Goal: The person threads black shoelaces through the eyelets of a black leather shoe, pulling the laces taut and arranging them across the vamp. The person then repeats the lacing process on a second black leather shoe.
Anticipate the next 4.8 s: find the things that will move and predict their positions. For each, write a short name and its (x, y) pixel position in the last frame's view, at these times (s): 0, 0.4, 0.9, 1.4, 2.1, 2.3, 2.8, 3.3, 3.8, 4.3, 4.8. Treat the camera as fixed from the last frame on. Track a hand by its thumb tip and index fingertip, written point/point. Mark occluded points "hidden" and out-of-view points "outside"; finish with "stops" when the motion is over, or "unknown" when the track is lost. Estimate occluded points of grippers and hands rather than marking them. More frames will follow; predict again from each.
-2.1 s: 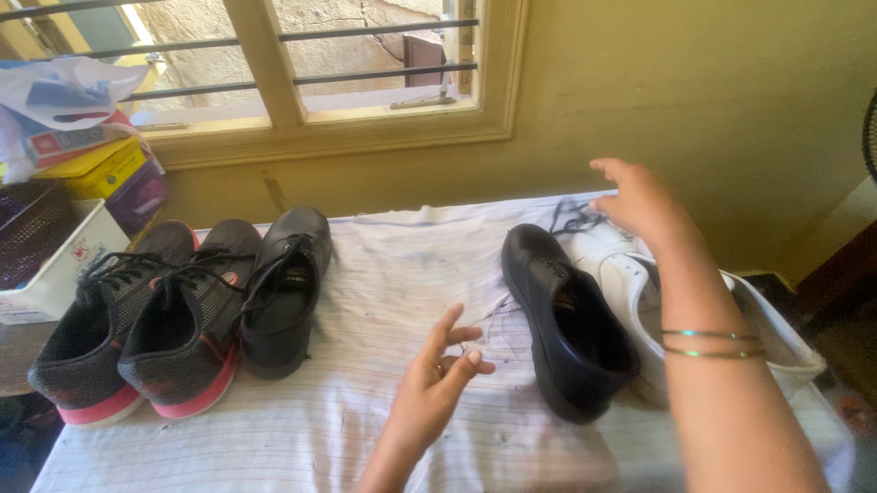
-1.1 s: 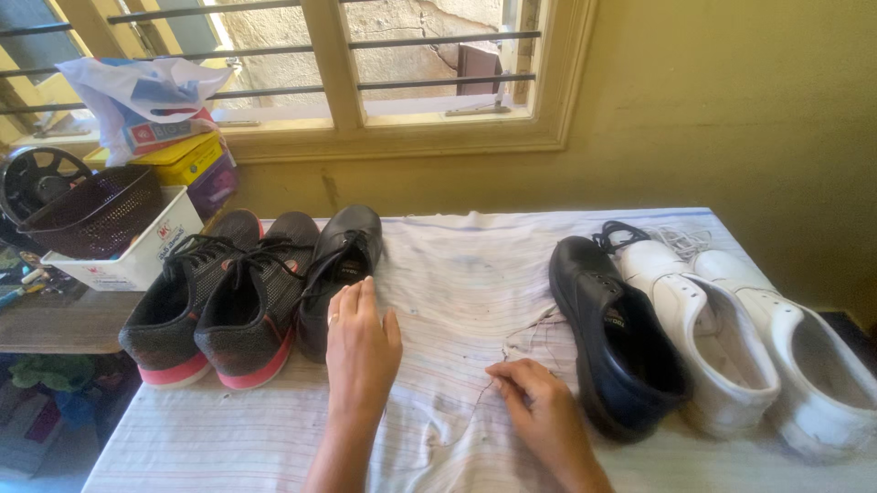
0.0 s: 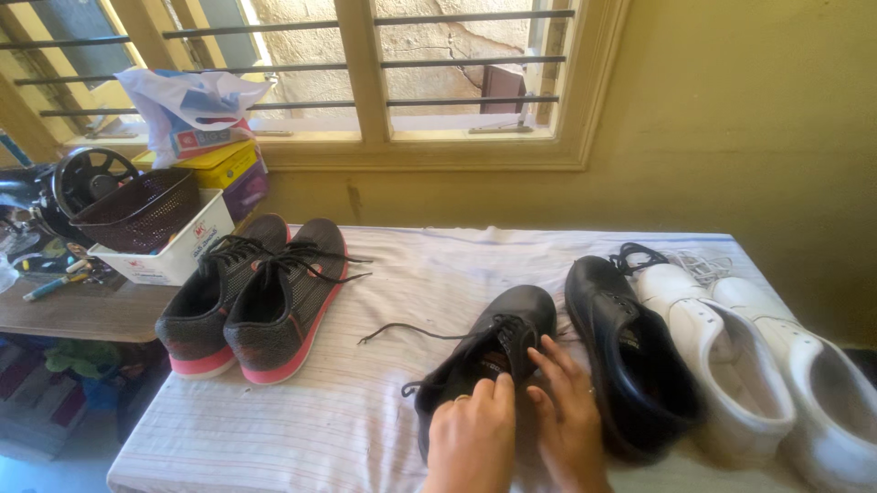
black leather shoe: (491, 359) (499, 362) (504, 373) (499, 382) (493, 384) (493, 383) (493, 383) (496, 383) (498, 380) (498, 374) (503, 372)
black shoelace: (493, 333) (494, 354) (502, 351) (484, 371) (476, 370) (474, 366) (446, 360) (476, 359) (467, 353) (498, 351) (504, 351)
left hand: (501, 410)/(500, 382) (524, 417)/(526, 405) (489, 393)/(492, 352) (447, 384)/(454, 368) (440, 381)/(442, 375) (429, 365)/(433, 353) (225, 355)/(219, 337) (462, 381)/(459, 350) (388, 330)/(390, 314) (491, 373)/(491, 359) (492, 379)/(492, 371)
right hand: (530, 386)/(536, 350) (546, 383)/(536, 352) (529, 404)/(517, 374) (533, 405)/(516, 381) stops

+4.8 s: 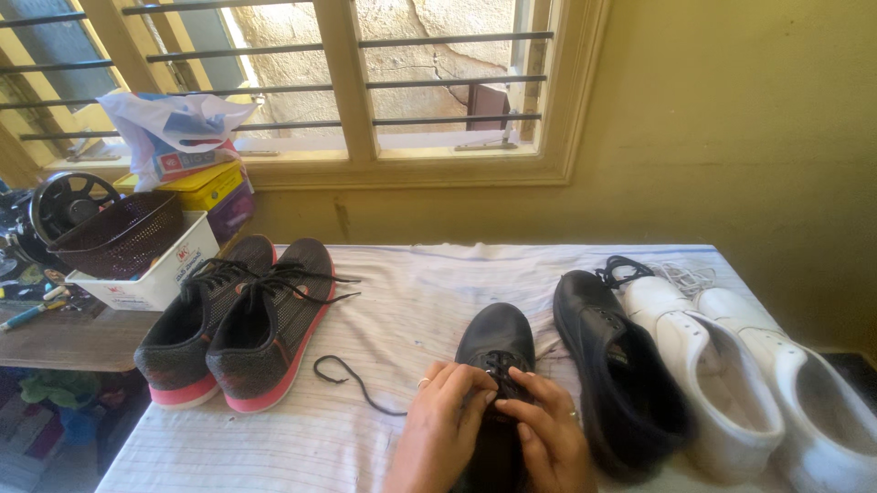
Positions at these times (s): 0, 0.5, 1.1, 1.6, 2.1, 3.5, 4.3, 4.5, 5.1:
black leather shoe: (493, 392) (490, 392) (495, 385) (451, 381) (397, 413) (501, 401) stops
black shoelace: (495, 370) (456, 384) (472, 388) (465, 344) (406, 426) (504, 407) (496, 420) stops
left hand: (484, 398)/(483, 389) (258, 375)/(245, 339) (507, 451)/(490, 432) (381, 378)/(392, 366) (390, 400)/(377, 386) (491, 393)/(495, 385) (427, 390)/(450, 366) (449, 407)/(474, 375) (469, 405)/(484, 395)
right hand: (525, 426)/(506, 404) (525, 428)/(507, 405) (552, 426)/(555, 371) (576, 437)/(599, 386) (487, 442)/(486, 415) (539, 410)/(540, 405) (546, 368)/(534, 335) (526, 397)/(521, 379) (524, 416)/(522, 410)

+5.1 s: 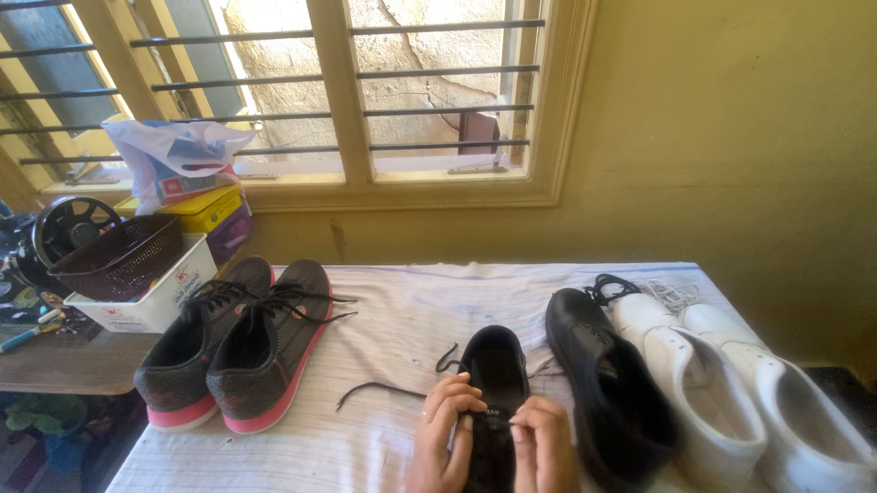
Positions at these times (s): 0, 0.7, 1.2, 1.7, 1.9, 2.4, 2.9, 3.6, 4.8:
black leather shoe: (493, 416) (495, 415) (496, 414) (498, 416) (496, 415) (494, 414) (490, 416) (489, 415) (482, 433)
black shoelace: (491, 438) (490, 431) (492, 429) (496, 426) (494, 426) (492, 424) (490, 423) (486, 411) (476, 431)
left hand: (464, 416)/(479, 407) (461, 416)/(476, 394) (464, 416)/(483, 405) (465, 416)/(483, 405) (465, 416)/(484, 405) (461, 418)/(481, 403) (462, 417)/(479, 404) (476, 417)/(475, 404) outside/(455, 478)
right hand: (517, 427)/(515, 422) (499, 437)/(502, 422) (513, 441)/(512, 435) (511, 438)/(511, 430) (511, 436)/(511, 430) (508, 439)/(507, 428) (506, 437)/(506, 429) (500, 427)/(497, 416) (494, 421)/(494, 413)

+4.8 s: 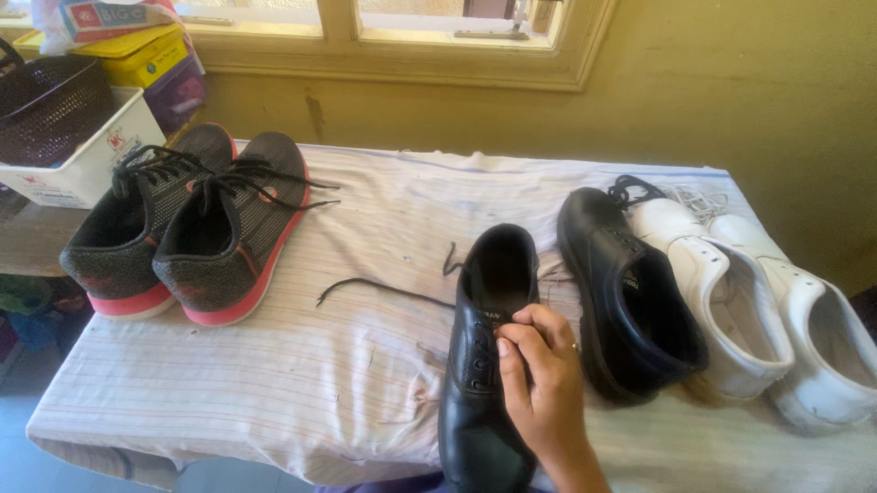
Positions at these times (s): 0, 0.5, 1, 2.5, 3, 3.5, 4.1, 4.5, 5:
black shoelace: (482, 351) (479, 349) (483, 352) (495, 346) (491, 345) (496, 344) (500, 344) (513, 346) (504, 343)
right hand: (503, 342)/(504, 333) (499, 341)/(498, 332) (502, 344)/(501, 336) (537, 344)/(533, 326) (530, 362)/(520, 336) (535, 355)/(538, 323) (532, 343)/(529, 325) (535, 361)/(535, 330) (530, 361)/(533, 331)

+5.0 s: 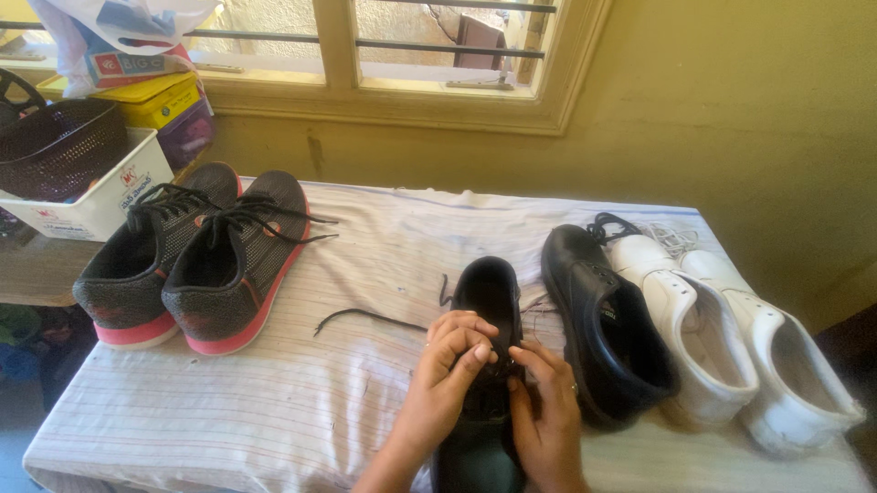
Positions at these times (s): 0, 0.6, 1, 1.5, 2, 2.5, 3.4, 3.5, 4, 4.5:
black shoelace: (492, 363) (495, 369) (496, 372) (485, 358) (496, 365) (481, 355) (489, 359) (477, 347) (472, 358) (474, 375)
left hand: (484, 347)/(488, 355) (494, 368)/(489, 357) (496, 360)/(513, 330) (471, 340)/(474, 336) (488, 359)/(485, 348) (453, 333)/(462, 332) (474, 351)/(474, 343) (448, 341)/(450, 335) (449, 351)/(456, 346) (459, 358)/(453, 361)

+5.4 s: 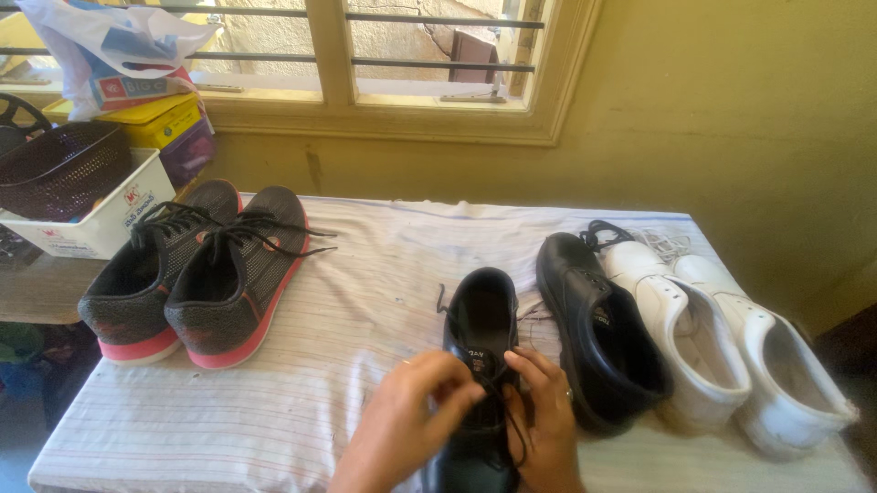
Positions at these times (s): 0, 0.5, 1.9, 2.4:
black shoelace: (496, 393) (491, 397) (473, 393) (476, 404)
left hand: (481, 394)/(467, 385) (455, 363)/(442, 367) (452, 362)/(467, 349) (445, 363)/(458, 351)
right hand: (511, 390)/(513, 355) (510, 389)/(513, 354) (476, 423)/(479, 414) (523, 425)/(514, 415)

